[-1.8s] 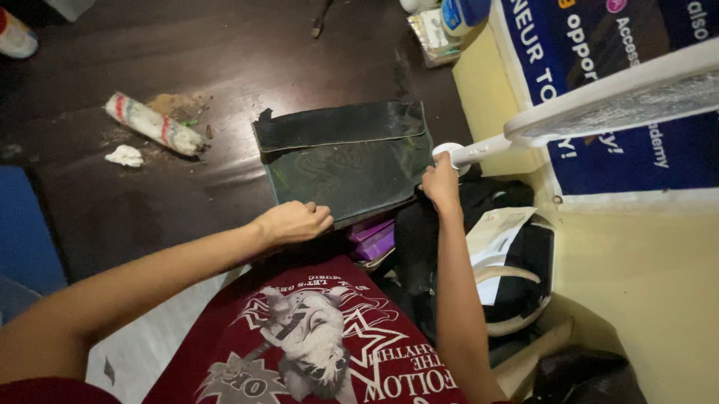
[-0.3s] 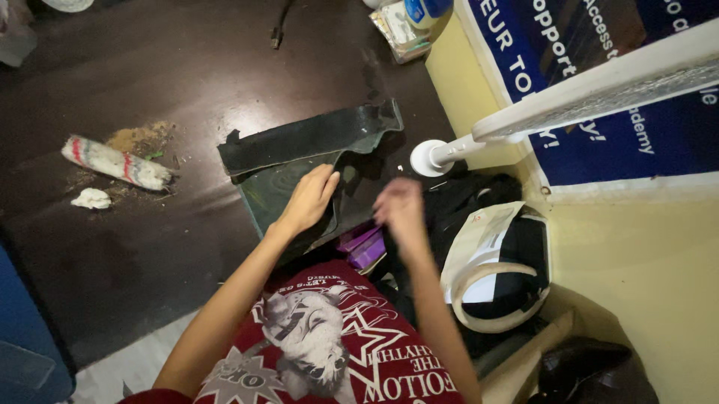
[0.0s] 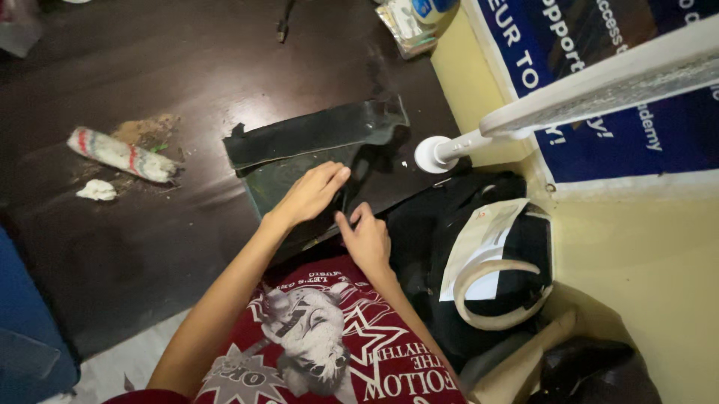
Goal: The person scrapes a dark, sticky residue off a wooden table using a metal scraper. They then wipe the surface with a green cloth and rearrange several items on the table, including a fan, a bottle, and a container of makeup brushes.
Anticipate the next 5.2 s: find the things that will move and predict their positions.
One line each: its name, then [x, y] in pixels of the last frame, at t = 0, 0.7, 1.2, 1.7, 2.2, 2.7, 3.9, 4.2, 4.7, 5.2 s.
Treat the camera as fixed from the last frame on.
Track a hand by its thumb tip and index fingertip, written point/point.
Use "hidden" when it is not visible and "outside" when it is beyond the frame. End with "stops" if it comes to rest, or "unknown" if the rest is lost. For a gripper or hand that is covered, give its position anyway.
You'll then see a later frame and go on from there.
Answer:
dark green cloth: [306, 163] [329, 175] [327, 175] [331, 176] [339, 187] [359, 185] [240, 34] stops
left hand: [346, 172]/[341, 177] [274, 210]/[255, 209] [260, 207]/[255, 205] [255, 172]/[217, 151] [281, 199]/[281, 187] [295, 216]/[293, 204] unknown
right hand: [339, 217]/[356, 224] [359, 199]/[363, 211] [353, 196]/[371, 207] [349, 198]/[367, 214] [347, 197]/[366, 218] [334, 209]/[347, 197] [314, 93]/[314, 82] [375, 172]/[371, 168] [348, 204]/[353, 189] [341, 229]/[333, 217]

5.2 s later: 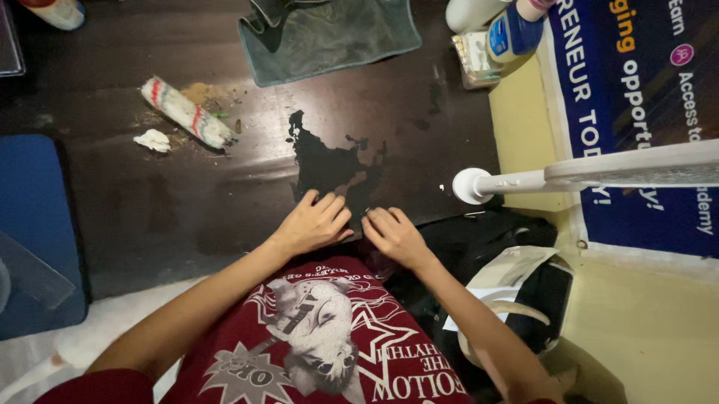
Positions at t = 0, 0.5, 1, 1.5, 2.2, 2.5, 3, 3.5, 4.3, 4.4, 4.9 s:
clear plastic ruler (scraper): [27, 266] [27, 266] [27, 266] [27, 266] [27, 266] [27, 266] [27, 266] [27, 266] outside outside [384, 288]
left hand: [349, 231]/[343, 210] [340, 227]/[340, 220] [354, 219]/[339, 205] [359, 217]/[351, 210] [357, 214]/[350, 208] [358, 216]/[352, 207] [317, 198]/[317, 187] outside outside outside [293, 190]/[293, 182]
right hand: [371, 231]/[367, 218] [392, 184]/[390, 179] [382, 180]/[386, 167] [367, 185]/[367, 173] [377, 191]/[377, 182] [389, 200]/[389, 192] [343, 191]/[348, 190] [29, 321]/outside [122, 274]/[122, 262] [180, 296]/[176, 285] [389, 307]/[389, 314]

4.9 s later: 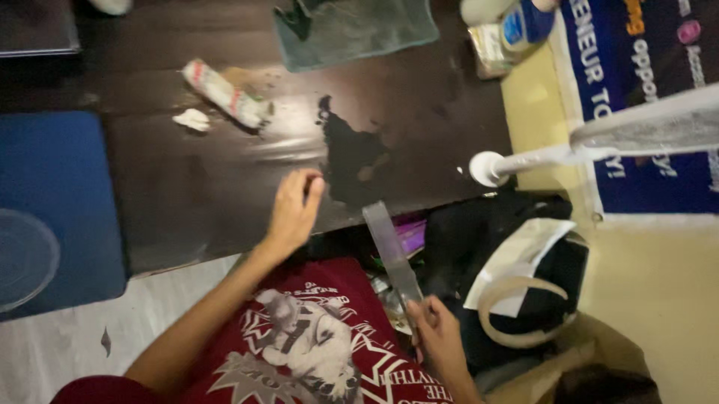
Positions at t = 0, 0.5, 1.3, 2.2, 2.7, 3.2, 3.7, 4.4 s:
clear plastic ruler (scraper): [402, 286] [400, 296] [399, 279] [403, 277] [405, 276] [406, 266] [412, 271] [421, 227]
left hand: [322, 183]/[322, 176] [342, 180]/[351, 164] [379, 232]/[380, 254] [362, 229]/[366, 174] [362, 228]/[363, 174] [361, 227]/[363, 172] [362, 228]/[365, 172] [360, 236]/[365, 181]
right hand: [406, 304]/[406, 312] [399, 314]/[401, 321] [394, 281]/[391, 294] [399, 276]/[396, 291] [397, 248]/[391, 255] [396, 229]/[394, 241] [399, 239]/[395, 249] [408, 181]/[406, 195]

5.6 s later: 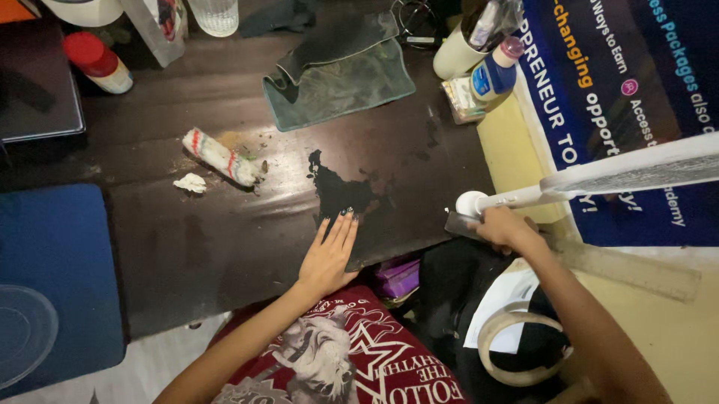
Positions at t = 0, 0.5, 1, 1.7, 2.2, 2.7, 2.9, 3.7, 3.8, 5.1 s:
clear plastic ruler (scraper): [567, 254] [567, 247] [511, 254] [452, 339] [420, 309] [418, 310] [417, 314] [422, 302] [431, 301] [392, 295]
right hand: [469, 226]/[485, 228] [469, 228]/[484, 235] [463, 226]/[477, 233] [437, 284]/[435, 307] [417, 262]/[410, 281] [412, 264]/[408, 287] [411, 263]/[406, 284] [415, 252]/[413, 272] [416, 253]/[417, 273] [388, 245]/[388, 261]

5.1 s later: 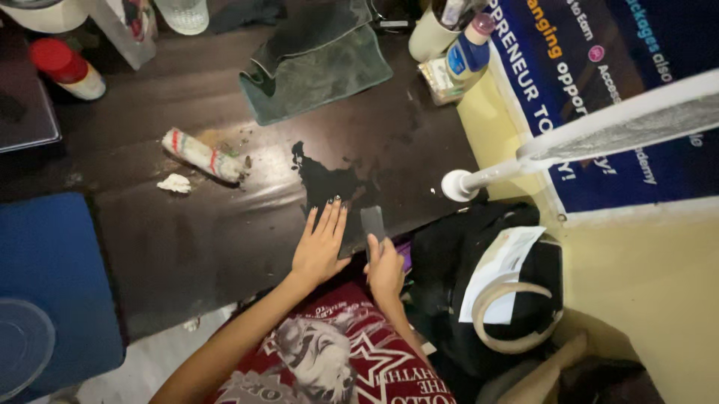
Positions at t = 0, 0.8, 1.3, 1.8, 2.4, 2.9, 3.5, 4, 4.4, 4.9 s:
clear plastic ruler (scraper): [385, 283] [426, 251] [409, 244] [418, 257] [437, 250] [408, 267] [437, 252] [483, 231] [516, 223] [489, 219]
right hand: [377, 235]/[380, 250] [401, 210]/[401, 223] [387, 204]/[390, 222] [390, 218]/[398, 238] [405, 211]/[409, 229] [389, 220]/[392, 240] [401, 208]/[409, 227] [410, 200]/[432, 213] [436, 186]/[453, 201] [423, 183]/[435, 200]

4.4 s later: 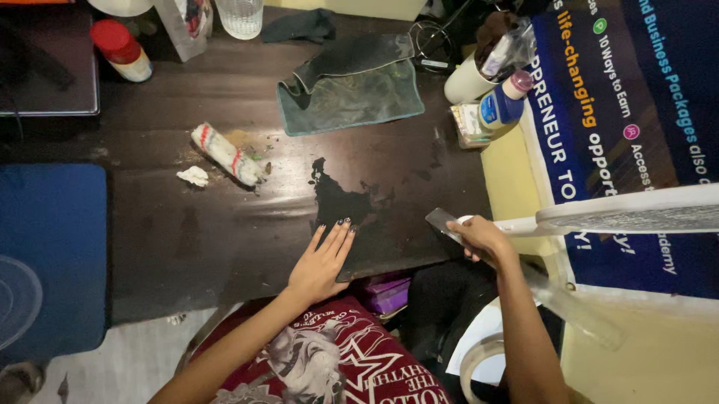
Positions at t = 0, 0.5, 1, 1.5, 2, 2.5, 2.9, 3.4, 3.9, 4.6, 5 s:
clear plastic ruler (scraper): [521, 277] [495, 268] [501, 275] [489, 271] [488, 271] [532, 306] [553, 284] [549, 273] [551, 281] [549, 288] [522, 277]
right hand: [447, 224]/[461, 242] [435, 218]/[444, 237] [437, 226]/[443, 246] [429, 221]/[440, 240] [427, 221]/[438, 241] [458, 235]/[472, 250] [458, 244]/[477, 246] [452, 246]/[477, 250] [458, 247]/[480, 255] [453, 248]/[474, 257] [446, 245]/[466, 257]

